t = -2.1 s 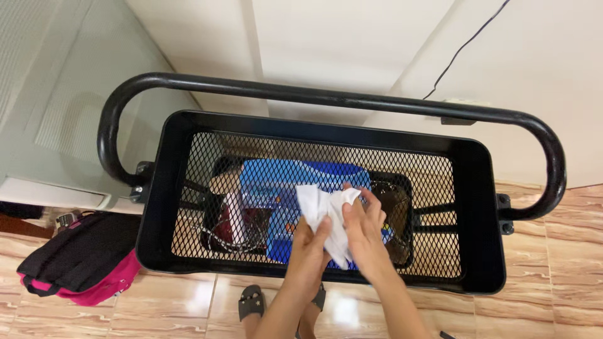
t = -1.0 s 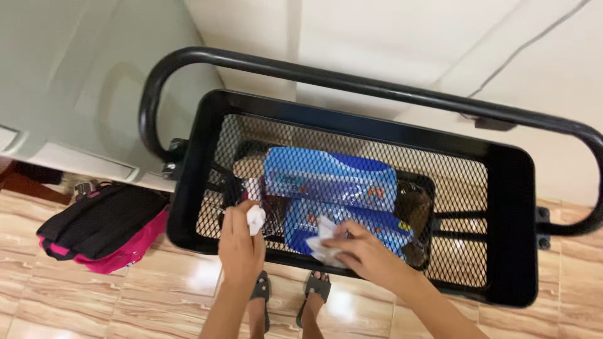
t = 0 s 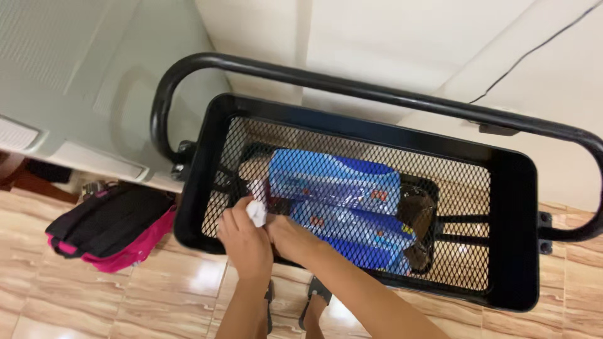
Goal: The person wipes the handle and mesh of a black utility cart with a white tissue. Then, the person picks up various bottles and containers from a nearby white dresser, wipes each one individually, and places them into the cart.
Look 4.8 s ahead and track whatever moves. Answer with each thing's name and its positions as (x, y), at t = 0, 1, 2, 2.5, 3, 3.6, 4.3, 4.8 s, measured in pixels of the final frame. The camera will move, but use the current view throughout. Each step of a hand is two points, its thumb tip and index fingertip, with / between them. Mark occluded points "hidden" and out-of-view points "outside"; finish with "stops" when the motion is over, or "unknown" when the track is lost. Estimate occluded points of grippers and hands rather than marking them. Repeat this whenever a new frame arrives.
white tissue: (337, 249) (413, 265) (443, 222) (449, 268) (296, 239) (223, 210) (177, 148) (185, 190)
white tissue: (256, 213) (272, 211) (264, 212) (267, 214) (274, 212) (177, 209) (190, 208) (183, 211)
left hand: (256, 217)/(253, 196) (265, 227)/(260, 202) (259, 226)/(257, 206) (261, 226)/(257, 203) (271, 223)/(261, 205) (186, 212)/(165, 202) (196, 213)/(174, 192) (186, 213)/(179, 207)
right hand: (277, 240)/(272, 237) (418, 279)/(407, 274) (449, 235)/(441, 207) (454, 276)/(456, 272) (303, 255)/(301, 249) (236, 206)/(235, 208) (202, 159)/(195, 147) (187, 185)/(187, 177)

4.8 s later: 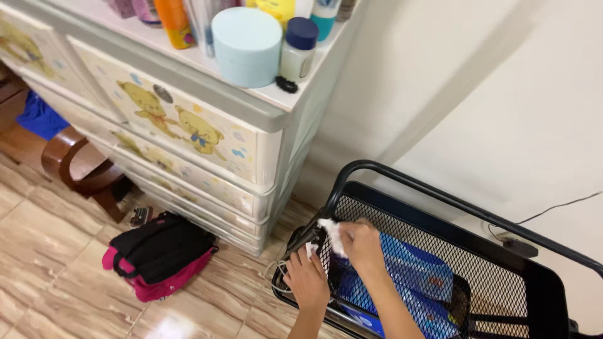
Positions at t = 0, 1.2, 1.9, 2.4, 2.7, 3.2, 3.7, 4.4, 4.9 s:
white tissue: (333, 235) (372, 273) (546, 247) (597, 332) outside (491, 238) (483, 242) (344, 182) hidden
white tissue: (311, 250) (348, 281) (333, 273) (403, 314) (436, 327) (442, 338) outside (285, 254) (295, 251)
left hand: (315, 252)/(306, 245) (339, 275)/(350, 267) (323, 272)/(338, 261) (396, 308)/(408, 301) (430, 328)/(434, 315) (439, 333)/(436, 325) (444, 321)/(443, 319) (288, 257)/(285, 245) (303, 256)/(290, 241)
right hand: (337, 232)/(334, 226) (381, 280)/(371, 269) (538, 256)/(544, 244) outside outside (479, 248)/(478, 250) (478, 246)/(478, 238) (340, 203)/(333, 191) (300, 287)/(307, 277)

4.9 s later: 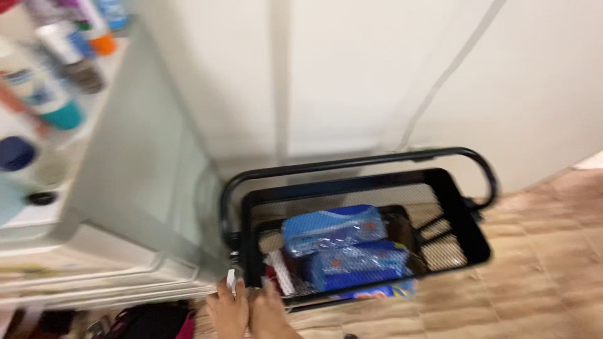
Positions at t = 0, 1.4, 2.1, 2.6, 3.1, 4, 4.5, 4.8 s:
white tissue: hidden (401, 243) (446, 243) (370, 245) (285, 201) (305, 254) (321, 277) (321, 280)
white tissue: (232, 280) (386, 236) (380, 236) (360, 263) (259, 269) (278, 274) (292, 273) (291, 298)
left hand: (240, 280)/(225, 274) (383, 243)/(380, 230) (378, 239)/(378, 230) (350, 245)/(356, 235) (257, 277)/(255, 261) (255, 269)/(260, 254) (276, 267)/(277, 257) (254, 300)/(270, 287)
right hand: (251, 307)/(253, 295) (368, 259)/(355, 256) (437, 241)/(428, 232) (377, 243)/(366, 234) (293, 202)/(287, 192) (312, 257)/(304, 251) (310, 299)/(311, 267) (316, 291)/(310, 278)

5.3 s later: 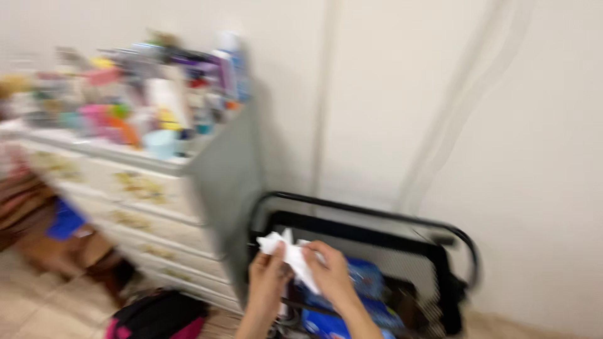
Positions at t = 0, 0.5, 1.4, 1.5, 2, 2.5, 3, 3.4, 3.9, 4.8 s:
white tissue: (306, 247) (398, 296) hidden hidden hidden hidden hidden hidden hidden hidden
white tissue: (290, 256) (376, 302) (304, 260) (271, 246) (125, 218) (150, 212) (223, 166) (229, 157) (230, 160) (137, 241)
small clear bottle with navy cap: (187, 142) (187, 142) (187, 142) (187, 142) (187, 142) (187, 142) (187, 142) (214, 145) (224, 173) (157, 260)
left hand: (278, 247)/(285, 245) (372, 284)/(376, 290) (306, 236)/(306, 244) (269, 226)/(270, 233) (117, 210)/(125, 208) (123, 198)/(129, 188) (182, 153)/(170, 143) (204, 143)/(183, 135) (203, 174)/(195, 154) (130, 263)/(127, 239)
right hand: (304, 251)/(301, 252) (399, 295)/(401, 290) (344, 252)/(341, 245) (278, 240)/(278, 232) (163, 203)/(157, 209) (179, 195)/(177, 199) (238, 149)/(236, 146) (242, 141)/(238, 139) (235, 147)/(232, 148) (134, 241)/(138, 232)

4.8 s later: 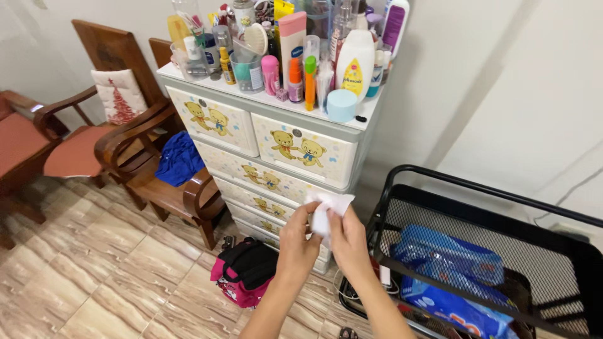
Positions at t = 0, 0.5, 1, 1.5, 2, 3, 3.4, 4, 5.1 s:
white tissue: (329, 209) (334, 219) (347, 214) (384, 211) (407, 197) (398, 242) (405, 229) (369, 126) (379, 129)
small clear bottle with navy cap: (315, 226) (319, 240) (347, 244) hidden hidden hidden (393, 255) stops
round light blue jar: (342, 105) (342, 105) (342, 105) (342, 105) (342, 105) (342, 105) (342, 105) (346, 109) (362, 137)
left hand: (321, 229)/(318, 205) (319, 227)/(330, 221) (338, 226)/(360, 228) (362, 200)/(379, 199) (376, 195)/(389, 198) (388, 238)/(388, 239) (388, 212)/(391, 206) (357, 129)/(321, 105) (365, 154)/(360, 128)
right hand: (331, 209)/(325, 199) (348, 217)/(337, 204) (355, 224)/(349, 209) (388, 225)/(388, 212) (404, 203)/(405, 194) (389, 257)/(390, 245) (407, 228)/(402, 225) (360, 122)/(367, 117) (363, 158)/(374, 128)

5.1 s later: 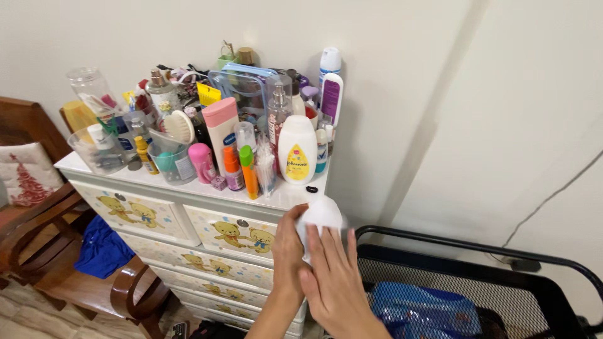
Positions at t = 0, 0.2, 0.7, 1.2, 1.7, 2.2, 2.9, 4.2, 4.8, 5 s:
white tissue: (321, 217) (329, 188) (343, 251) (350, 229) (379, 235) (413, 243) (425, 251) (383, 232) (401, 243) (408, 229)
round light blue jar: (303, 229) (315, 228) (318, 243) (322, 238) (358, 239) (398, 226) (413, 231) (370, 240) (375, 244) (388, 241)
left hand: (313, 234)/(303, 206) (324, 246)/(306, 214) (334, 262)/(310, 223) (335, 258)/(322, 219) (370, 251)/(348, 217) (410, 241)/(378, 203) (429, 252)/(396, 210) (382, 257)/(352, 212) (397, 252)/(361, 205) (398, 257)/(368, 208)
right hand: (307, 256)/(315, 215) (323, 241)/(328, 208) (365, 236)/(341, 233) (354, 267)/(352, 230) (404, 253)/(382, 226) (439, 223)/(404, 212) (451, 239)/(420, 228) (372, 261)/(374, 234) (390, 271)/(393, 239) (392, 258)/(397, 232)

